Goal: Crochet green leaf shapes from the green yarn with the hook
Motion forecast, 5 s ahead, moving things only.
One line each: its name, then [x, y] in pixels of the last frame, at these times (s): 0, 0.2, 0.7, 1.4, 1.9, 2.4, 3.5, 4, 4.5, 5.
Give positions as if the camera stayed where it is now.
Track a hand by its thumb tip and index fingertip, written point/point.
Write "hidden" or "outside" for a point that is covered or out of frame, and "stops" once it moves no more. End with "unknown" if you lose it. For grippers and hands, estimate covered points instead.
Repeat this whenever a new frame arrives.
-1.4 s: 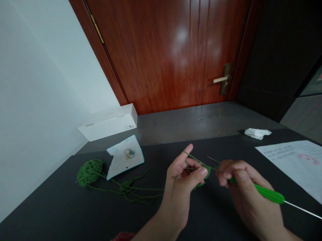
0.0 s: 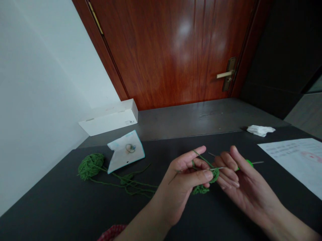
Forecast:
green-handled crochet hook: [238, 167] [240, 164] [241, 163] [240, 166] [242, 166] [260, 197] [262, 202] [265, 195] [258, 211] [238, 170]
left hand: [217, 174]/[208, 147] [219, 174]/[209, 147] [221, 177]/[210, 148] [217, 174]/[207, 147] [217, 171]/[205, 145] [221, 172]/[205, 144] [216, 169]/[204, 143] [210, 163]/[195, 138] [215, 168]/[205, 146] [215, 171]/[203, 145]
right hand: [230, 148]/[237, 170] [230, 146]/[239, 170] [229, 147]/[240, 170] [230, 148]/[238, 170] [233, 148]/[237, 171] [240, 189]/[230, 191] [221, 183]/[231, 187] [248, 178]/[229, 177] [232, 208]/[216, 182] [241, 153]/[223, 169]

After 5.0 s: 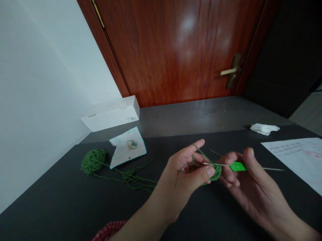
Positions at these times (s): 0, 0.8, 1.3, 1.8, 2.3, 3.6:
green-handled crochet hook: [243, 167] [262, 166] [268, 165] [247, 164] [248, 164] [262, 211]
green crochet leaf in progress: [216, 173] [222, 192] [223, 192] [222, 185] [222, 187] [211, 175]
left hand: [220, 168]/[207, 141] [233, 187]/[221, 156] [234, 187]/[222, 158] [230, 180]/[217, 150] [231, 182]/[218, 152] [211, 170]/[215, 162]
right hand: [248, 150]/[227, 166] [256, 144]/[250, 182] [262, 142]/[256, 182] [236, 143]/[241, 169] [237, 144]/[244, 171] [279, 219]/[236, 203]

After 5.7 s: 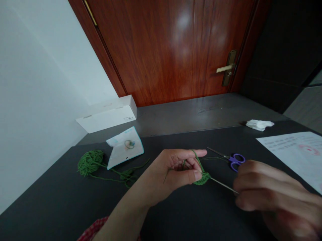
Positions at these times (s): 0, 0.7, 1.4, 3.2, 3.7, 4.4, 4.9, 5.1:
green-handled crochet hook: [267, 209] [240, 162] [255, 208] [317, 221] [271, 174] [243, 210] [241, 167] [242, 167]
green crochet leaf in progress: [202, 179] [207, 169] [206, 164] [217, 212] [212, 198] [217, 179] [217, 179] [219, 183]
left hand: [207, 175]/[207, 184] [214, 173]/[213, 147] [210, 165]/[210, 172] [220, 215]/[238, 199] [219, 197]/[229, 180] [223, 175]/[222, 181] [227, 181]/[227, 161] [230, 186]/[232, 165]
right hand: [290, 212]/[245, 211] [228, 145]/[235, 163] [239, 201]/[220, 198] outside/[279, 235] [255, 152]/[257, 189] [227, 202]/[217, 201] [232, 149]/[230, 168] [232, 149]/[237, 172]

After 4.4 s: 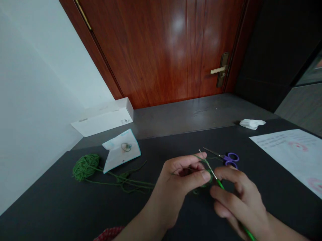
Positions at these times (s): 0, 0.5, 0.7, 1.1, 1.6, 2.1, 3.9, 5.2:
green-handled crochet hook: [231, 206] [229, 166] [230, 165] [240, 161] [257, 162] [271, 181] [278, 211] [231, 166]
green crochet leaf in progress: [207, 177] [207, 178] [209, 182] [214, 189] [215, 193] [209, 186] [200, 184] [198, 178]
left hand: [213, 174]/[212, 179] [216, 179]/[216, 161] [218, 183]/[221, 164] [219, 192]/[222, 170] [218, 197]/[223, 196] [213, 189]/[214, 194] [204, 182]/[212, 183] [198, 192]/[192, 155]
right hand: [216, 199]/[208, 199] [221, 149]/[220, 167] [221, 148]/[225, 170] [227, 144]/[237, 174] [237, 143]/[247, 183] [252, 162]/[244, 196] [261, 201]/[236, 215] [222, 148]/[228, 168]

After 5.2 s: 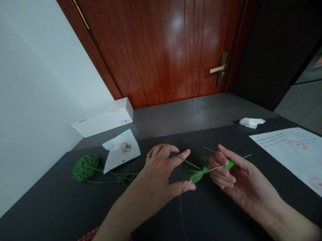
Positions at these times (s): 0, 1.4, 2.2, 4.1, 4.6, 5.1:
green-handled crochet hook: [230, 164] [256, 196] [260, 212] hidden hidden [264, 178]
green crochet leaf in progress: [197, 176] [199, 164] [201, 186] [203, 209] [205, 210] [202, 182]
left hand: [197, 190]/[191, 153] [204, 163]/[201, 166] [210, 188]/[204, 183] [208, 210]/[222, 191] [209, 213]/[222, 192] [208, 180]/[210, 161]
right hand: [221, 146]/[227, 165] [239, 183]/[219, 191] outside/[232, 218] unknown

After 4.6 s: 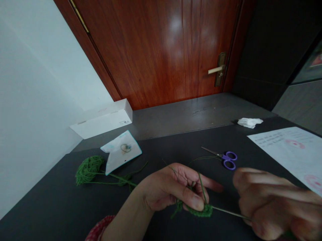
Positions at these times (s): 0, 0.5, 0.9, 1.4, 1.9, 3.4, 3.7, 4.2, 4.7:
green-handled crochet hook: hidden [260, 179] [225, 208] [231, 206] [269, 204] [249, 148] [264, 153] [268, 126] [250, 155]
green crochet leaf in progress: [204, 211] [201, 183] [199, 173] [198, 189] [200, 201] [242, 159] [259, 150] [265, 127] [235, 170]
small white plastic pouch: [122, 151] [122, 151] [122, 151] [122, 151] [122, 151] [122, 151] [122, 151] [117, 142] [112, 150]
left hand: [208, 214]/[221, 193] [207, 182]/[209, 163] [203, 169]/[205, 175] [206, 188]/[208, 165] [205, 204]/[216, 184] [166, 157]/[178, 155] [147, 155]/[152, 145] [128, 142]/[127, 139] [209, 173]/[224, 181]

